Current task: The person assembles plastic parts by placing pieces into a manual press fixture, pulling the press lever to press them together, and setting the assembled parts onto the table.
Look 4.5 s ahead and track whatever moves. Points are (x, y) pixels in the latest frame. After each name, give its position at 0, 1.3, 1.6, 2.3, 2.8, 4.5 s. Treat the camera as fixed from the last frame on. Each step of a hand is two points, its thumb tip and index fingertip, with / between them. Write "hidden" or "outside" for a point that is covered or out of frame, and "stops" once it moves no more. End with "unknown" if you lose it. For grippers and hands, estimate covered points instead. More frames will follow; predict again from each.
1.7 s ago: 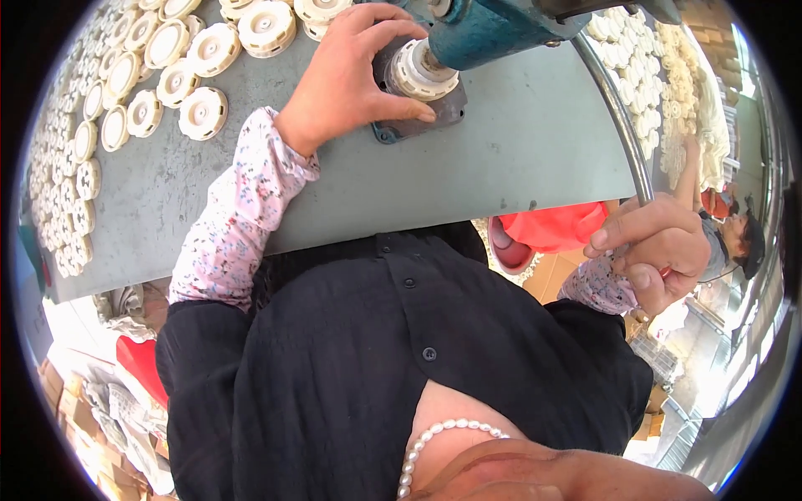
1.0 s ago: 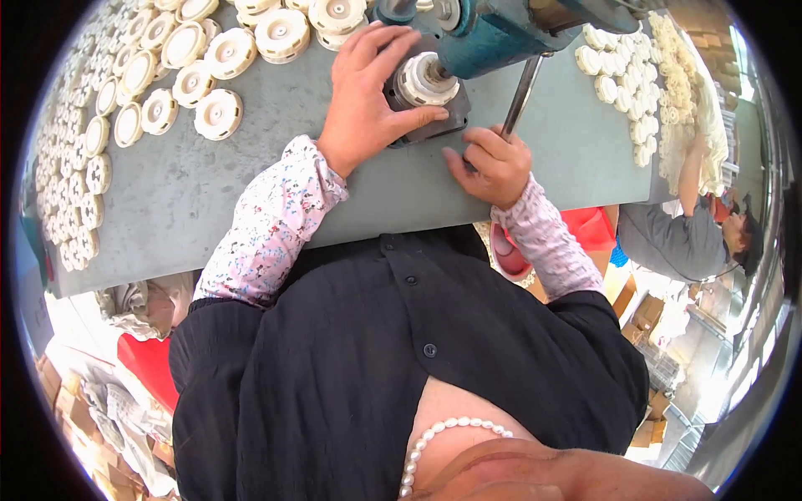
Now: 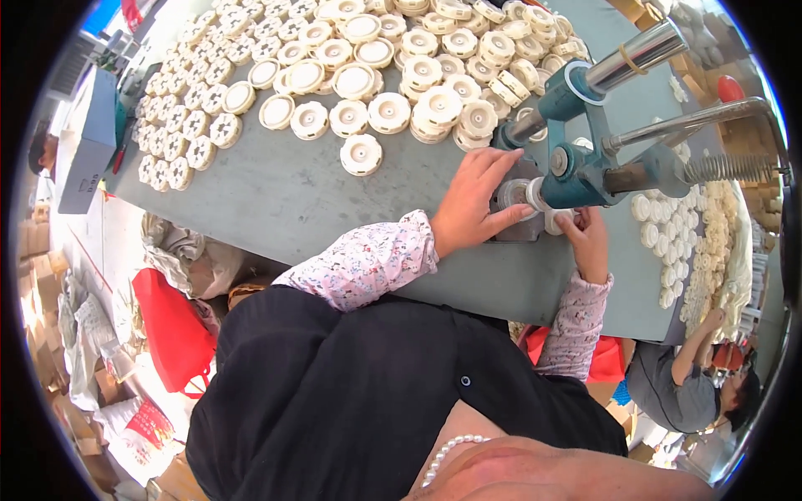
metal press lever with red knob: (683, 125) hidden (622, 242) hidden hidden hidden
round cream plastic assembly: (559, 222) (522, 198) (522, 200) (474, 124) (433, 106) (433, 106)
round cream plastic assembly: hidden hidden hidden hidden (562, 231) (521, 198)
left hand: (527, 210)/(520, 150) (515, 221)/(533, 175) (513, 223)/(530, 176) (486, 154)/(494, 103) (510, 197)/(516, 156) (522, 225)/(533, 176)

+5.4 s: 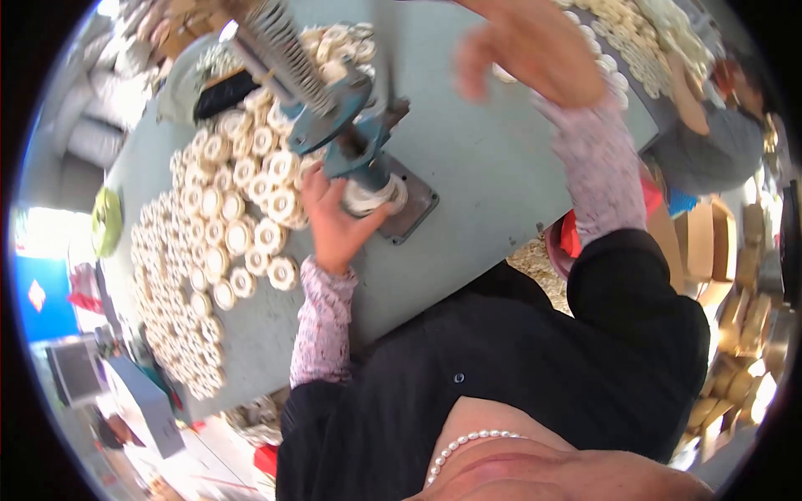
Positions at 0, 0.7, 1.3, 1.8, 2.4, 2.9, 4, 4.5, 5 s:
metal press lever with red knob: (386, 56) (360, 66) (360, 66) (360, 66) (360, 66) (360, 66) (360, 66) hidden hidden
round cream plastic assembly: (376, 197) (319, 170) hidden hidden hidden hidden hidden hidden hidden
round cream plastic assembly with spring: hidden (537, 65) (516, 78) (429, 301) (422, 294) (423, 294) (416, 296) (411, 273) (416, 266)
round cream plastic assembly: hidden (508, 132) (501, 165) stops
round cream plastic assembly: hidden (482, 93) (460, 133) stops
round white plastic cap: hidden (540, 66) (540, 66) (540, 66) (523, 69) (546, 88) (507, 101) stops
left hand: (382, 208)/(355, 182) (411, 183)/(385, 154) (404, 217)/(388, 202) (411, 297)/(421, 248) (402, 299)/(431, 268) (406, 300)/(434, 268) (400, 293)/(425, 264) (393, 272)/(415, 262) (398, 271)/(415, 254)
right hand: outside (486, 114)/(490, 84) (495, 91)/(500, 69) (437, 321)/(412, 285) (523, 81)/(526, 67) (548, 86)/(547, 79) (507, 118)/(511, 87) (424, 278)/(412, 241) (419, 283)/(410, 239)

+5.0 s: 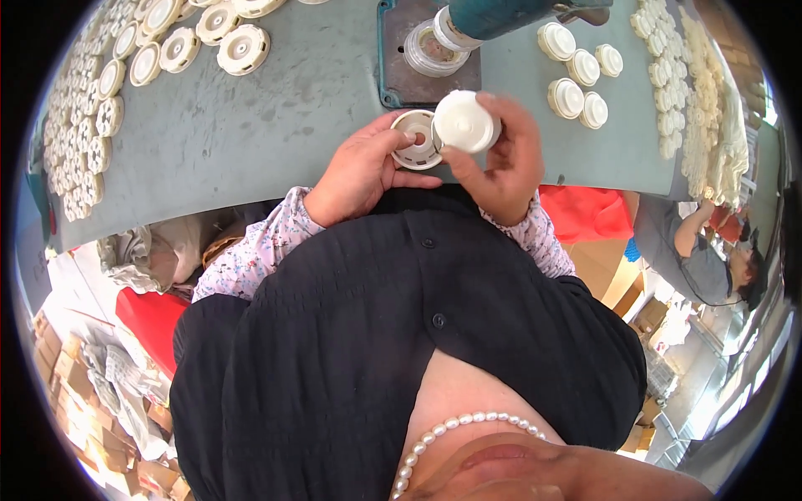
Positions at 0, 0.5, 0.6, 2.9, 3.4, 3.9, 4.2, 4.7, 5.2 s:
round cream plastic assembly with spring: (441, 132) (418, 151) (416, 159) (441, 47) (440, 46) (439, 41) outside (280, 5) (280, 5)
round cream plastic assembly: (565, 98) (565, 98) (565, 98) (565, 98) (565, 98) (565, 98) (565, 98) (558, 97) (520, 96)
left hand: (405, 123)/(430, 116) (399, 102)/(439, 123) (399, 101)/(439, 125) (471, 74)/(450, 6) (466, 77)/(443, 14) (455, 75)/(444, 13) (402, 25)/outside (470, 77)/outside (460, 89)/(453, 9)
right hand: (441, 155)/(473, 96) (407, 199)/(413, 140) (406, 204)/(408, 149) unknown

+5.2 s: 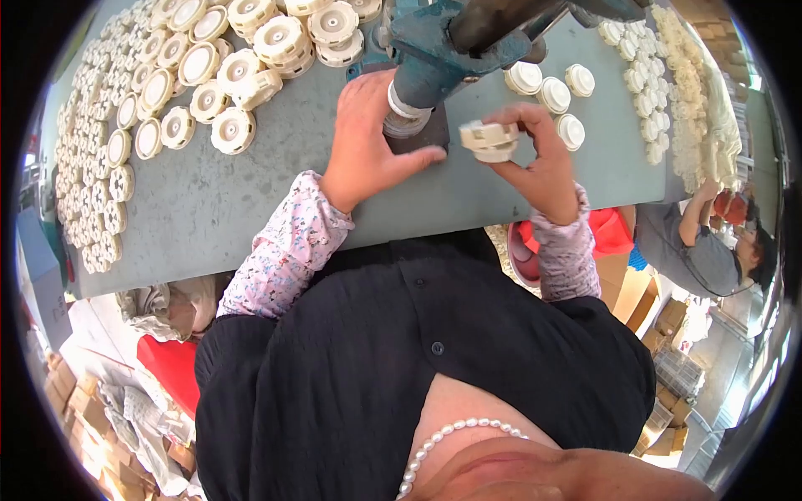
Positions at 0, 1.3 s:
round cream plastic assembly: (489, 140) (435, 97)
left hand: (430, 145)/(410, 70) (439, 121)/(424, 69)
right hand: (481, 154)/(493, 117) (712, 77)/(698, 52)

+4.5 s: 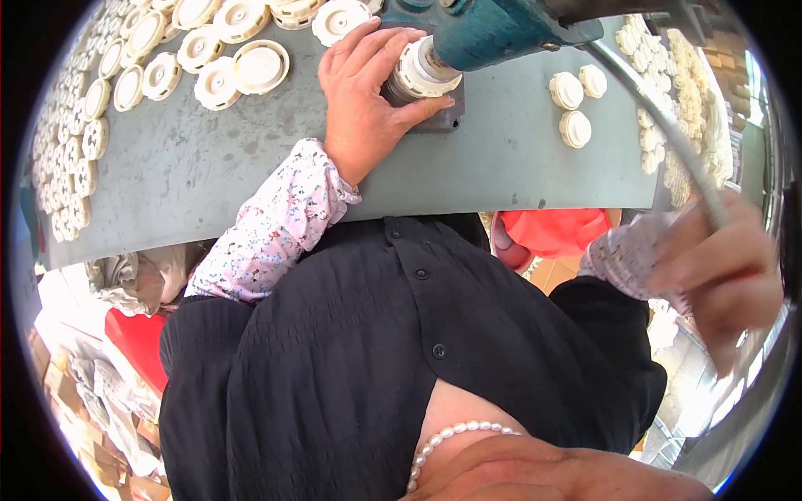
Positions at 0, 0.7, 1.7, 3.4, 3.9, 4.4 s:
metal press lever with red knob: (664, 125) hidden hidden (569, 131) (695, 89) outside
round cream plastic assembly: (426, 70) (402, 36) (335, 18) (335, 18) hidden hidden
round cream plastic assembly: (575, 128) (575, 128) (483, 170) (425, 66) (428, 49) (333, 22)
round cream plastic assembly: (566, 90) (566, 90) (566, 90) (566, 90) (566, 90) (555, 76)
left hand: (441, 102)/(421, 38) (413, 59)/outside (441, 110)/(434, 36) (417, 103)/(433, 39) (425, 71)/(429, 8) (458, 102)/(437, 10)
right hand: (673, 356)/(690, 300) (702, 196)/(692, 156) (487, 177)/(490, 139) (513, 281)/(545, 248) (686, 200)/(714, 164) (558, 72)/(557, 53)

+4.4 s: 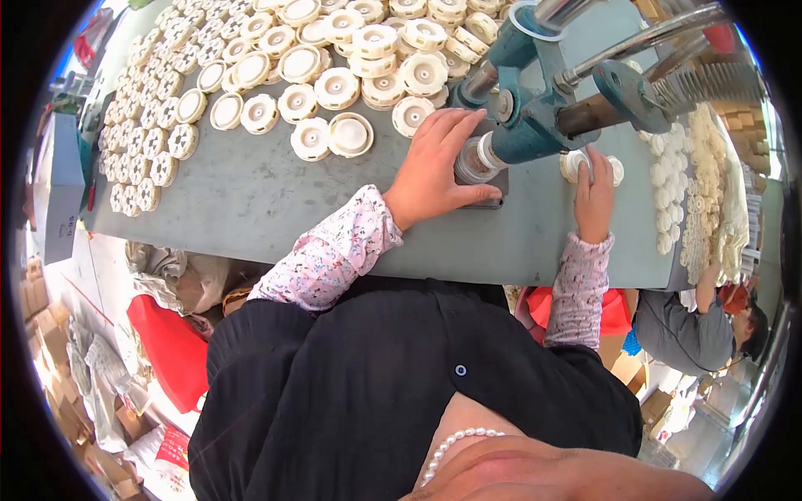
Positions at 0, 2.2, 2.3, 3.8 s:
metal press lever with red knob: (674, 59) (616, 216) (637, 204) hidden
round cream plastic assembly: (575, 167) (480, 156) (479, 156) hidden
round white plastic cap: (614, 170) (614, 170) (614, 170) (475, 149)
left hand: (493, 190)/(482, 115) (477, 177)/(489, 128) (475, 174)/(488, 125) (488, 176)/(485, 124)
right hand: (577, 163)/(577, 145) (587, 357)/(586, 342) (630, 341)/(626, 322) unknown

